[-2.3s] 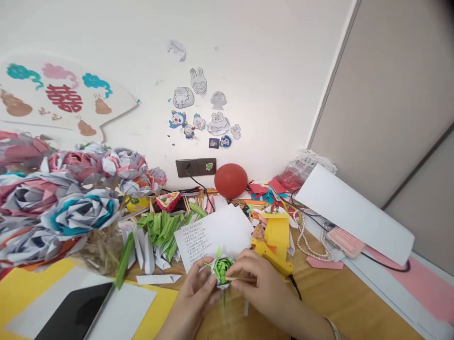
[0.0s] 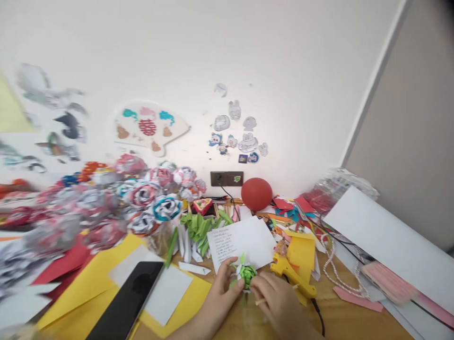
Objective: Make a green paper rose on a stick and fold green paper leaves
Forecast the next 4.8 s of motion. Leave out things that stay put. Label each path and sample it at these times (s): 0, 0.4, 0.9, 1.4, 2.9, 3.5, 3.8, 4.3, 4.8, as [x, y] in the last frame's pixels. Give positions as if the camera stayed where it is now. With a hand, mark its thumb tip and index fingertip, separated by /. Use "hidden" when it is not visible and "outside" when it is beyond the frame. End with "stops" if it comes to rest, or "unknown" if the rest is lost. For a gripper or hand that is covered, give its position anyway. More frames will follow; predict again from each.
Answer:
green and white paper rose: [247, 274] [244, 285] [241, 288] [239, 294] [239, 291] [238, 292] [237, 291] [238, 291] [244, 275]
thin wooden stick: [274, 296] [270, 301] [268, 301] [268, 303] [268, 300] [266, 302] [265, 300] [266, 305] [285, 271]
left hand: [243, 280]/[238, 262] [223, 268]/[220, 252] [139, 296]/[135, 289] [142, 294]/[140, 284] [139, 293]/[131, 293] [139, 280]/[129, 287] [209, 281]/[205, 267] [246, 316]/[236, 270] [256, 289]/[242, 264]
right hand: [256, 286]/[252, 294] [258, 290]/[253, 301] [251, 294]/[248, 304] [249, 297]/[248, 305] [247, 292]/[248, 304] [247, 292]/[247, 305] [243, 294]/[247, 304] [247, 293]/[248, 308] [281, 276]/[273, 268]

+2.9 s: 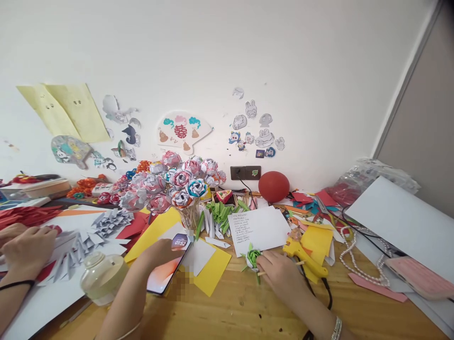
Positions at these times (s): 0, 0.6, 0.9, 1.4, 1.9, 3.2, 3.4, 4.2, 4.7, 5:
green and white paper rose: [253, 259] [252, 260] [251, 259] [252, 259] [257, 247] [272, 275] stops
thin wooden stick: [278, 269] [276, 270] [276, 269] [276, 271] [290, 239] [292, 265] [296, 264] [287, 272] hidden hidden
left hand: [179, 252]/[174, 252] [179, 242]/[173, 246] [229, 248]/[226, 239] [259, 278]/[251, 244] [267, 258]/[256, 239] [274, 287]/[280, 267] [274, 286]/[280, 265] [269, 282]/[275, 260] [270, 287]/[277, 264] [269, 286]/[278, 265]
right hand: [260, 260]/[260, 270] [260, 260]/[260, 270] [257, 261]/[260, 270] [259, 260]/[260, 271] [285, 242]/[279, 236] [281, 274]/[276, 279] [278, 271]/[276, 270] [281, 269]/[278, 274] [282, 275]/[283, 285] [278, 279]/[280, 286]

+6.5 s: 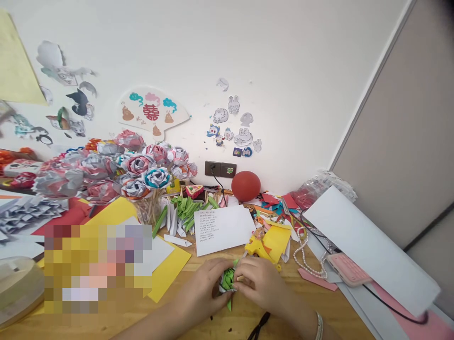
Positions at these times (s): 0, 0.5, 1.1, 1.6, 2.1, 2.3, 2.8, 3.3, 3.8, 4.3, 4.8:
green and white paper rose: [228, 280] [228, 280] [228, 279] [227, 272] [226, 270] [226, 272] [225, 278] [228, 273] [228, 274] [228, 277] [229, 279]
left hand: [227, 290]/[237, 269] [228, 291]/[237, 268] [228, 290]/[236, 265] [223, 279]/[229, 258] [218, 278]/[232, 263] [219, 279]/[236, 262] [222, 294]/[237, 268] [225, 286]/[233, 261] [228, 290]/[235, 261] [223, 295]/[236, 264] [222, 292]/[239, 267]
right hand: [233, 282]/[235, 285] [234, 280]/[236, 285] [237, 279]/[236, 283] [235, 273]/[229, 269] [240, 261]/[235, 263] [238, 267]/[233, 272] [235, 274]/[234, 281] [238, 270]/[233, 272] [236, 271]/[235, 277] [234, 273]/[235, 280] [237, 279]/[237, 268]

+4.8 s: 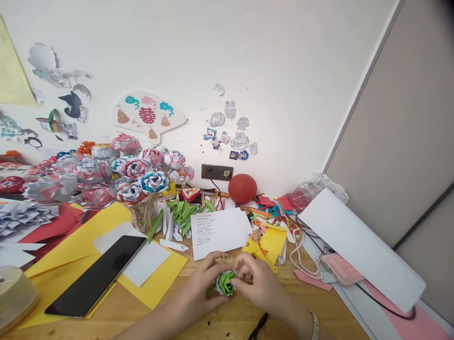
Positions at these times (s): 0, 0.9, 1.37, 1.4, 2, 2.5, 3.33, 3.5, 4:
green and white paper rose: [226, 283] [225, 281] [226, 281] [226, 281] [226, 280] [226, 280] [226, 284] [227, 284] [223, 274]
left hand: [220, 297]/[236, 271] [221, 299]/[235, 269] [221, 297]/[236, 267] [221, 297]/[236, 267] [222, 297]/[235, 267] [222, 297]/[235, 268] [220, 304]/[236, 271] [221, 303]/[236, 272] [226, 289]/[230, 264]
right hand: [234, 283]/[234, 272] [234, 280]/[233, 286] [240, 283]/[232, 285] [239, 283]/[232, 287] [238, 278]/[233, 280] [237, 276]/[235, 284] [231, 273]/[232, 277] [233, 273]/[232, 278] [238, 277]/[228, 275]

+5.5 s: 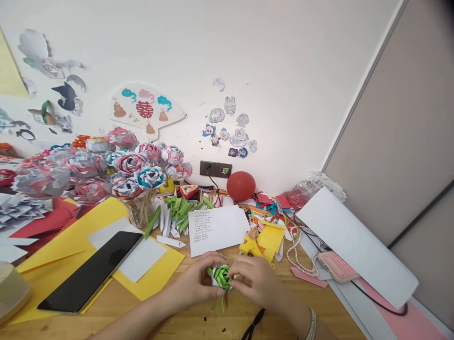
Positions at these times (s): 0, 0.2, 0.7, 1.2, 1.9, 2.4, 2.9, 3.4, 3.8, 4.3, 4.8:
green and white paper rose: [221, 277] [222, 274] [221, 268] [222, 267] [222, 268] [221, 278] [221, 272] [218, 267] [226, 279] [221, 300] [223, 307]
thin wooden stick: [239, 278] [239, 279] [240, 282] [239, 288] [246, 262] [241, 265] [242, 255] [243, 257] [246, 255] [238, 270] [237, 273]
left hand: [225, 296]/[228, 268] [225, 292]/[228, 265] [225, 286]/[227, 258] [223, 283]/[226, 259] [215, 281]/[224, 256] [218, 290]/[232, 266] [217, 287]/[229, 262] [220, 282]/[221, 255] [214, 256]/[221, 254] [229, 276]/[225, 274] [229, 281]/[218, 280]
right hand: [230, 280]/[227, 279] [232, 279]/[223, 276] [232, 280]/[221, 270] [231, 287]/[220, 277] [235, 261]/[233, 261] [232, 265]/[231, 270] [242, 259]/[236, 256] [236, 259]/[234, 262] [237, 259]/[238, 262] [228, 275]/[229, 274] [225, 280]/[225, 278]

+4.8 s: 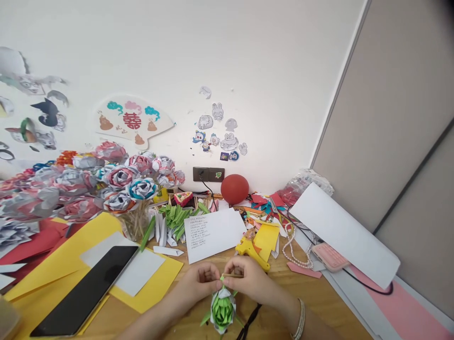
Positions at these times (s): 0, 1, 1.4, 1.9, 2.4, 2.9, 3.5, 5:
green and white paper rose: [223, 310] [222, 312] [223, 308] [225, 268] [220, 275] [218, 274] [215, 271] [214, 272]
thin wooden stick: [235, 275] hidden hidden [246, 254] [243, 259] [241, 268] [244, 277] [239, 290]
left hand: [227, 283]/[217, 284] [223, 285]/[215, 288] [223, 283]/[216, 286] [226, 281]/[210, 241] [221, 289]/[225, 256] [215, 284]/[222, 254] [212, 280]/[217, 248] [209, 282]/[217, 251]
right hand: [224, 283]/[224, 281] [225, 289]/[225, 286] [228, 286]/[225, 285] [234, 254]/[238, 255] [231, 260]/[232, 264] [230, 265]/[220, 265] [234, 269]/[222, 258] [239, 282]/[218, 257]

